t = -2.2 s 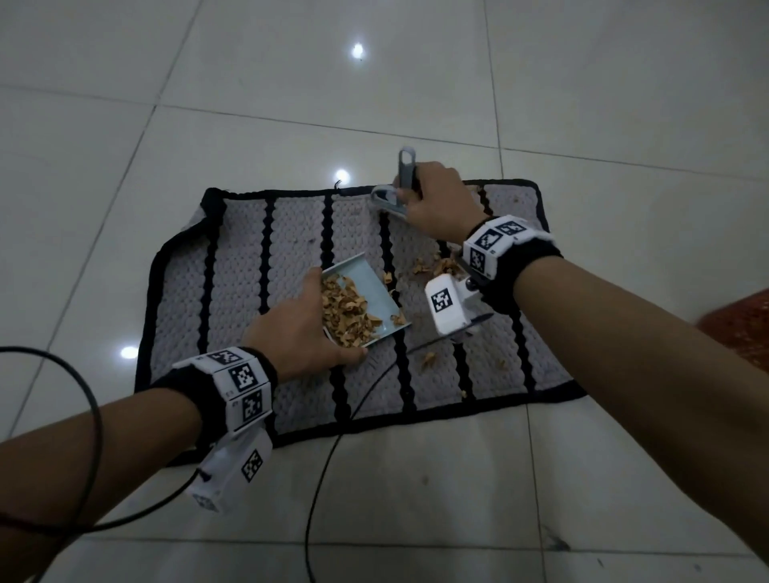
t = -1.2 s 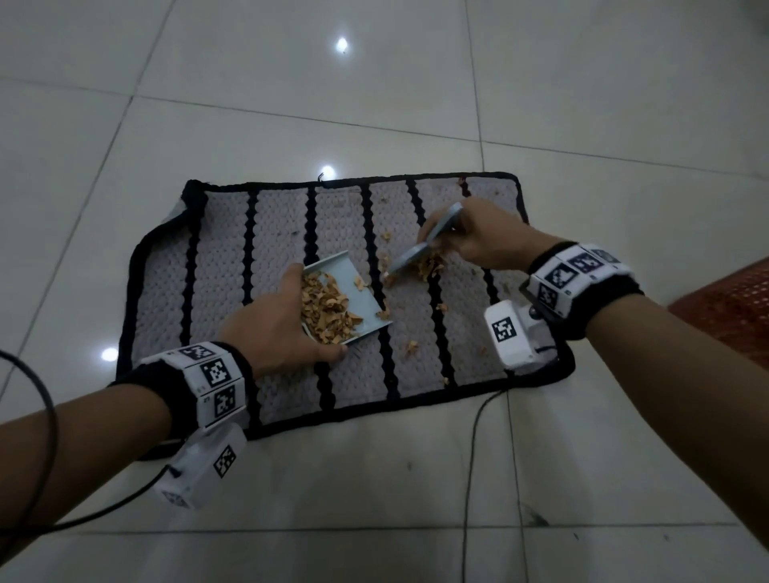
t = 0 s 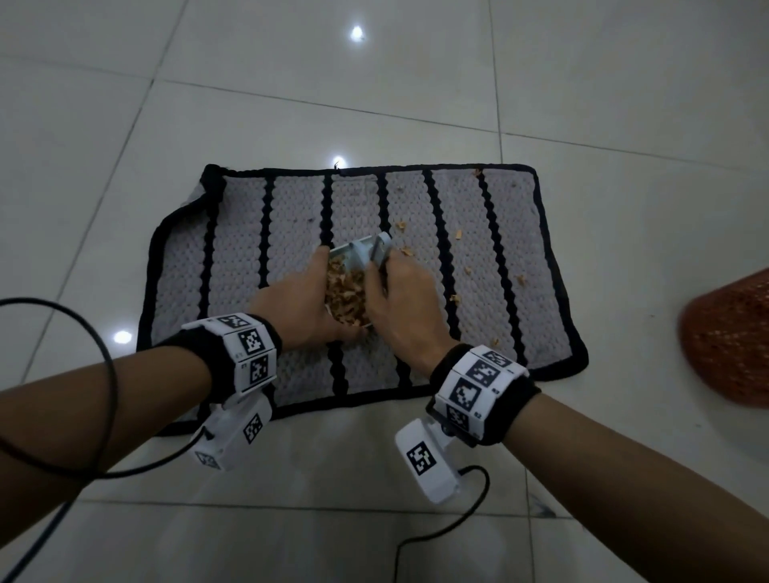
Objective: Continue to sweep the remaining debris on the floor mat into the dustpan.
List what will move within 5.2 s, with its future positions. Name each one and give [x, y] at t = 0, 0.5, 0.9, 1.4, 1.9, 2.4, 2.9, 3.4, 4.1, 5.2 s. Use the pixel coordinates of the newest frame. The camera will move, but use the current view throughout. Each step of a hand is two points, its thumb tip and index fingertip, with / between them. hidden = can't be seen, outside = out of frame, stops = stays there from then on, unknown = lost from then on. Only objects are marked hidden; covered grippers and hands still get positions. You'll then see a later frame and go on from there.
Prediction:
small light blue dustpan: [353, 276] [354, 279] [388, 265] [408, 267] [394, 269] [387, 275] [388, 283] [390, 283] [388, 286] [390, 294]
small grey-blue hand brush: [371, 250] [378, 248] [448, 234] [513, 163] [494, 192] [475, 196] [471, 194] [541, 185] [559, 163] [487, 265]
pile of brown debris bits: [346, 295] [352, 292] [376, 278] [395, 280] [382, 280] [374, 287] [377, 295] [377, 294] [375, 298] [378, 306]
left hand: [364, 328]/[328, 245] [372, 325]/[328, 246] [395, 315]/[351, 228] [413, 314]/[368, 235] [400, 316]/[352, 233] [393, 322]/[346, 236] [396, 331]/[350, 246] [396, 330]/[349, 244] [395, 334]/[347, 247] [398, 342]/[352, 256]
right hand: [370, 261]/[370, 272] [380, 259]/[379, 269] [457, 228]/[451, 246] [522, 158]/[513, 165] [502, 188]/[499, 199] [493, 207]/[477, 202] [486, 200]/[477, 196] [549, 191]/[539, 189] [554, 155]/[548, 177] [507, 277]/[493, 269]

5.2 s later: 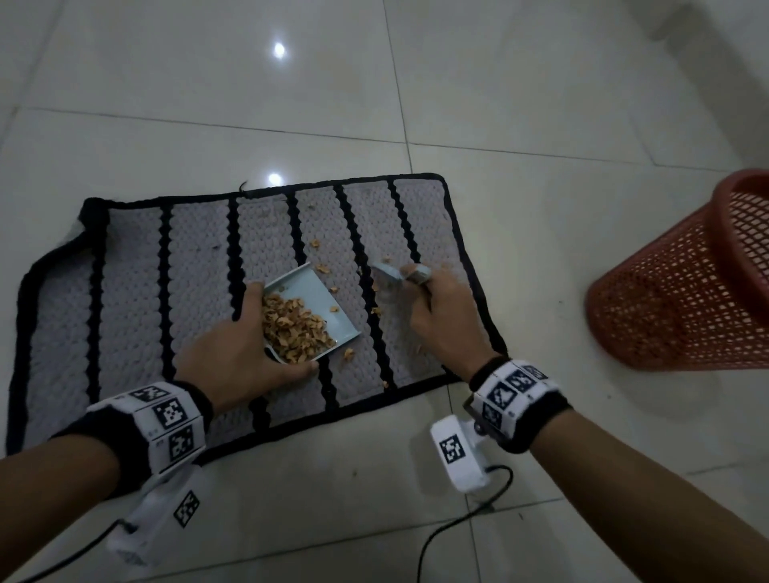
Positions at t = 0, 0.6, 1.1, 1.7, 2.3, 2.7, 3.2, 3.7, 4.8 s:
small light blue dustpan: [306, 315] [305, 329] [297, 340] [263, 348] [258, 379] [265, 386] [271, 392] [277, 384] [292, 364]
small grey-blue hand brush: [399, 274] [366, 307] [393, 297] [452, 324] [421, 327] [376, 363] [366, 340] [380, 326] [328, 310]
pile of brown debris bits: [294, 329] [292, 343] [283, 356] [248, 365] [244, 396] [250, 405] [258, 409] [264, 400] [283, 380]
left hand: [318, 364]/[262, 281] [318, 381]/[258, 295] [312, 395]/[253, 311] [277, 406]/[219, 322] [270, 435]/[208, 348] [279, 445]/[216, 357] [286, 451]/[226, 368] [290, 441]/[234, 355] [308, 417]/[253, 339]
right hand: [419, 284]/[405, 277] [375, 333]/[364, 316] [391, 306]/[388, 301] [445, 325]/[440, 345] [434, 322]/[423, 324] [381, 341]/[384, 352] [374, 321]/[370, 330] [389, 315]/[385, 322] [329, 314]/[323, 308]

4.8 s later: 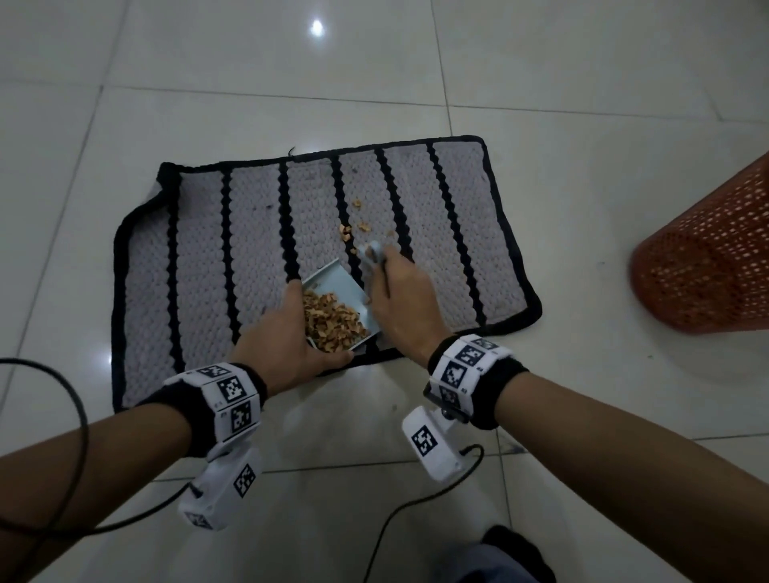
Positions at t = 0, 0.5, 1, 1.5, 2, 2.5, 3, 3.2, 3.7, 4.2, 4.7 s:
small light blue dustpan: [339, 308] [339, 312] [335, 312] [332, 311] [330, 309] [329, 309] [321, 309] [312, 308] [320, 309] [327, 317] [329, 321]
small grey-blue hand brush: [371, 257] [400, 243] [368, 277] [361, 166] [364, 236] [404, 243] [361, 261] [340, 279] [372, 275] [384, 233] [416, 254]
pile of brown debris bits: [330, 321] [328, 325] [330, 328] [326, 326] [325, 322] [320, 322] [310, 318] [308, 317] [311, 320] [317, 328] [320, 334]
left hand: [353, 354]/[304, 285] [356, 357]/[298, 284] [354, 359]/[299, 289] [354, 356]/[291, 289] [353, 349]/[289, 291] [347, 354]/[290, 284] [328, 357]/[285, 274] [332, 357]/[288, 275] [333, 359]/[283, 282] [339, 367]/[287, 285] [342, 371]/[290, 290]
right hand: [372, 260]/[367, 256] [403, 245]/[399, 245] [372, 285]/[366, 281] [373, 170]/[361, 170] [379, 237]/[367, 236] [411, 241]/[408, 241] [361, 269]/[359, 276] [334, 290]/[332, 291] [378, 276]/[375, 274] [390, 236]/[386, 235] [424, 255]/[418, 256]

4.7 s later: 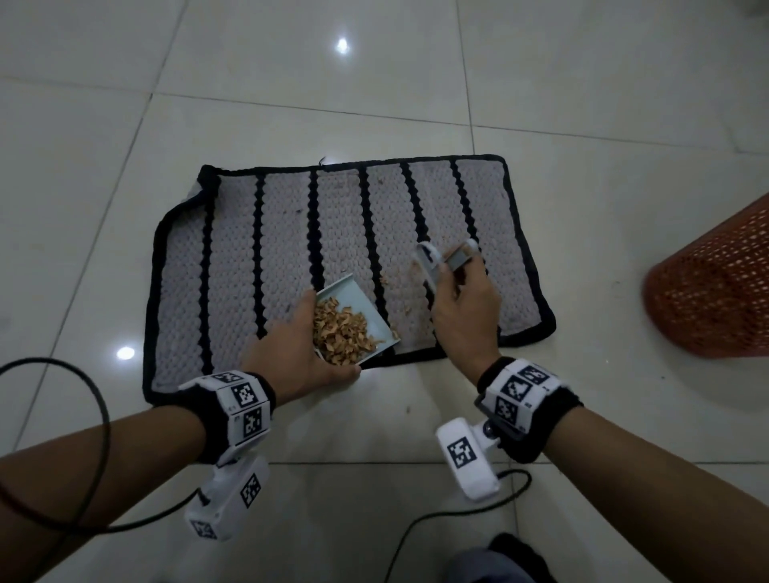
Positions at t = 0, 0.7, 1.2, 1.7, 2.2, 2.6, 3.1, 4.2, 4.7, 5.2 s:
small light blue dustpan: [352, 321] [346, 322] [352, 328] [347, 329] [354, 344] [350, 342] [358, 337] [371, 292] stops
small grey-blue hand brush: [440, 262] [373, 318] [396, 267] [380, 307] [395, 275] [378, 338] [388, 267] [450, 241] [425, 273] [420, 274]
pile of brown debris bits: [342, 333] [340, 337] [348, 343] [346, 344] [348, 358] [349, 360] [354, 350] [365, 303] stops
left hand: [362, 369]/[316, 290] [363, 374]/[321, 292] [377, 375]/[317, 310] [379, 376]/[315, 310] [375, 394]/[321, 325] [379, 392]/[322, 326] [380, 381]/[319, 312] [385, 333]/[338, 261] stops
right hand: [447, 263]/[441, 264] [371, 328]/[366, 311] [402, 270]/[398, 268] [384, 312]/[380, 305] [404, 282]/[397, 273] [379, 340]/[371, 326] [400, 271]/[391, 267] [447, 245]/[448, 252] [429, 275]/[429, 279] [421, 276]/[422, 280]

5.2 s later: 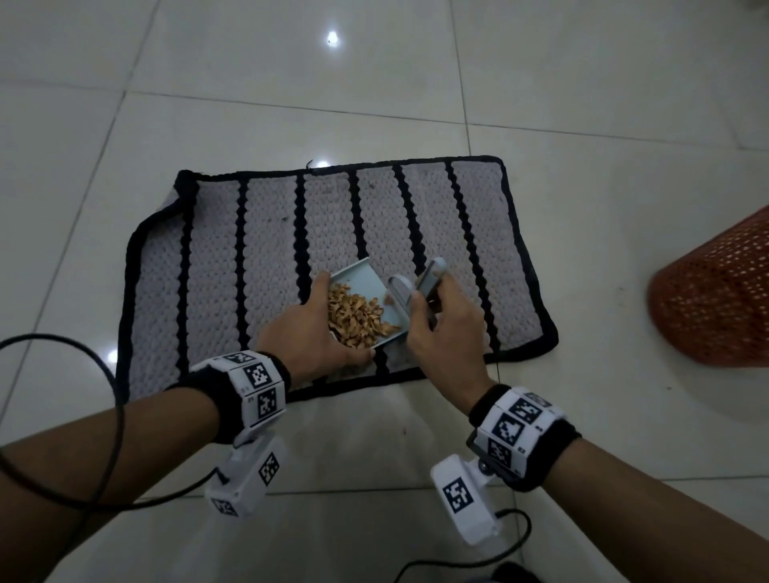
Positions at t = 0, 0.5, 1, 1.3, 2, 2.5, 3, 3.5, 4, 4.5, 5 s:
small light blue dustpan: [365, 305] [348, 309] [350, 311] [340, 281] [350, 209] [350, 211] [337, 206] [256, 269] [245, 258] stops
small grey-blue hand brush: [415, 288] [420, 285] [425, 274] [431, 228] [392, 156] [384, 170] [412, 171] [321, 190] [278, 184] [277, 181] [281, 190]
pile of brown debris bits: [357, 316] [338, 321] [342, 323] [331, 295] [344, 220] [343, 221] [330, 219] [248, 282] [237, 270] stops
left hand: [376, 353]/[328, 271] [359, 358]/[308, 275] [360, 357]/[310, 276] [351, 328]/[301, 254] [366, 244]/[317, 188] [365, 245]/[316, 185] [351, 251]/[305, 182] [277, 313]/[216, 247] [265, 295]/[205, 235] stops
right hand: [416, 290]/[417, 295] [424, 288]/[423, 289] [432, 274]/[431, 273] [436, 225]/[436, 224] [400, 155]/[400, 155] [394, 167]/[392, 165] [422, 162]/[419, 155] [327, 185]/[323, 178] [282, 183]/[285, 184] [283, 178]/[283, 180] [287, 186]/[286, 184]

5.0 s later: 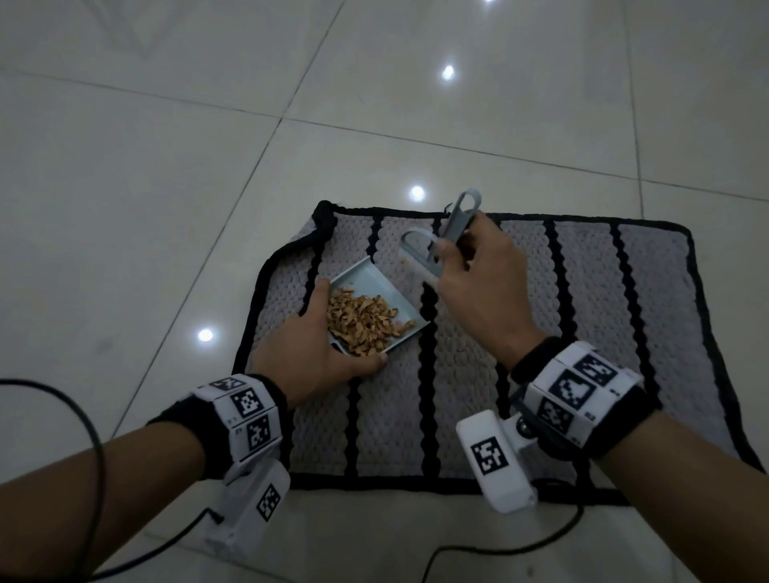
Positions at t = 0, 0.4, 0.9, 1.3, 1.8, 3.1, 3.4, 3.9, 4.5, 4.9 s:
small light blue dustpan: [373, 308] [372, 308] [370, 309] [359, 309] [361, 358] [371, 352] [371, 351] [369, 351] [370, 353] [363, 369]
small grey-blue hand brush: [435, 244] [409, 259] [401, 266] [420, 287] [476, 275] [434, 283] [418, 307] [425, 297] [438, 288] [479, 318]
pile of brown debris bits: [363, 321] [362, 321] [363, 323] [351, 324] [352, 374] [362, 367] [362, 368] [362, 367] [361, 368] [351, 386]
left hand: [388, 358]/[332, 276] [390, 357]/[339, 278] [388, 360]/[334, 277] [378, 363]/[332, 287] [377, 419]/[322, 325] [388, 406]/[325, 316] [387, 404]/[321, 314] [388, 408]/[321, 316] [387, 408]/[323, 315] [380, 439]/[327, 333]
right hand: [443, 240]/[442, 238] [414, 257]/[412, 255] [412, 264]/[410, 262] [436, 287]/[429, 279] [486, 258]/[485, 254] [448, 284]/[443, 275] [429, 302]/[429, 307] [435, 294]/[437, 295] [445, 281]/[445, 281] [490, 302]/[488, 297]

